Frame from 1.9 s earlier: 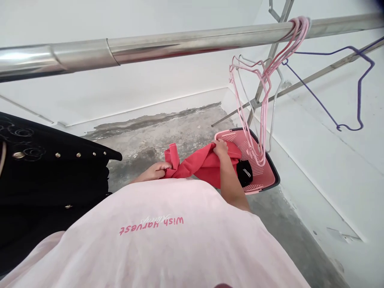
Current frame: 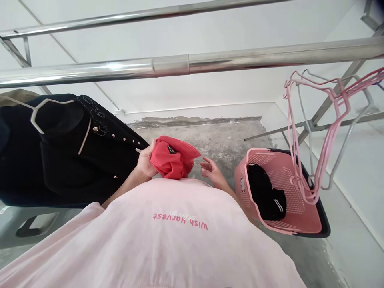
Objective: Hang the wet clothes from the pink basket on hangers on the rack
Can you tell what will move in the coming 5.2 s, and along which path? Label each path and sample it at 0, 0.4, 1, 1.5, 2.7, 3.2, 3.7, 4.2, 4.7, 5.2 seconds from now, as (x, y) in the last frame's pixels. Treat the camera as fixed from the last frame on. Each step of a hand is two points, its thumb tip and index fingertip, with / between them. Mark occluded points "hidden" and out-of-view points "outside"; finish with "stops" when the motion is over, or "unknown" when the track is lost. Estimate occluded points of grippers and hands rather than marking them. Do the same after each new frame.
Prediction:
red collared shirt: hidden (187, 159) (191, 166) (202, 165) (174, 161) (165, 155) (154, 147) (155, 147) (166, 150) (166, 142)
pink plastic hanger: hidden hidden hidden hidden (310, 121) (242, 143) (194, 166) (181, 167) (193, 169) (191, 164)
right hand: (201, 170)/(202, 159) (213, 162)/(211, 163) (213, 172)/(211, 169) (238, 167)/(234, 169) (338, 107)/(328, 119) (242, 150)/(253, 149) (198, 170)/(196, 172) (188, 173)/(187, 178) (202, 177)/(199, 183) (193, 171)/(194, 176)

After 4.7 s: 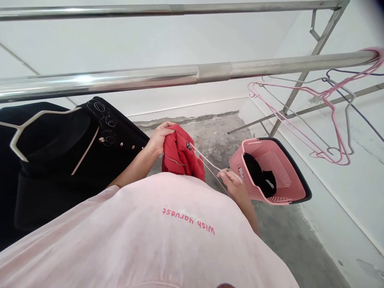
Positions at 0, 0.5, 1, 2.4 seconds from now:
red collared shirt: (181, 154) (181, 145) (218, 133) (178, 144)
pink plastic hanger: (210, 168) (202, 163) (239, 137) (172, 125)
left hand: (175, 132)/(175, 127) (183, 130)/(182, 125) (199, 148)/(197, 145) (149, 160)/(151, 157)
right hand: (222, 173)/(219, 179) (207, 170)/(207, 175) (247, 133)/(243, 140) (200, 155)/(201, 157)

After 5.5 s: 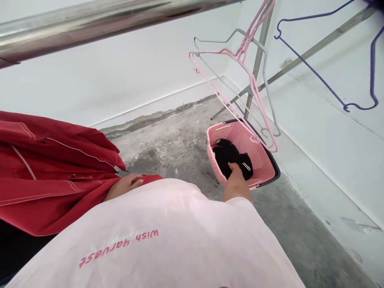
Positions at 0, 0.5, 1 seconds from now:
black top with white-striped collar: hidden (231, 156) (217, 167)

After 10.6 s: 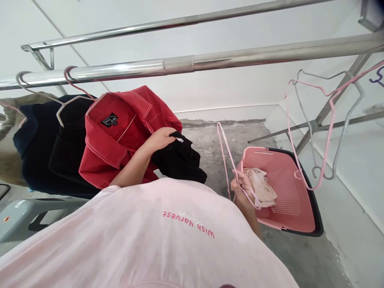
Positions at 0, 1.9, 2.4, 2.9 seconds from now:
black top with white-striped collar: (180, 160) (227, 132) (233, 132) (212, 159)
pink plastic hanger: (235, 170) (232, 136) (246, 129) (229, 135)
left hand: (176, 139)/(180, 140) (196, 165)/(199, 162) (198, 168)/(203, 148) (193, 170)/(191, 164)
right hand: (233, 182)/(233, 172) (231, 130)/(233, 134) (254, 117)/(246, 125) (227, 124)/(229, 134)

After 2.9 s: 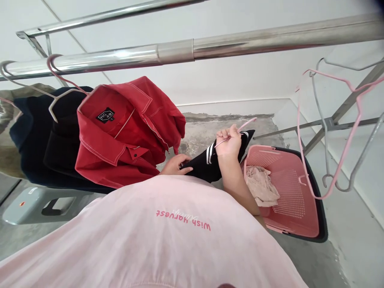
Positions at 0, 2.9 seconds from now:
black top with white-striped collar: (213, 158) (170, 127)
pink plastic hanger: (233, 134) (154, 99)
right hand: (232, 121)/(233, 133) (273, 177)/(272, 177)

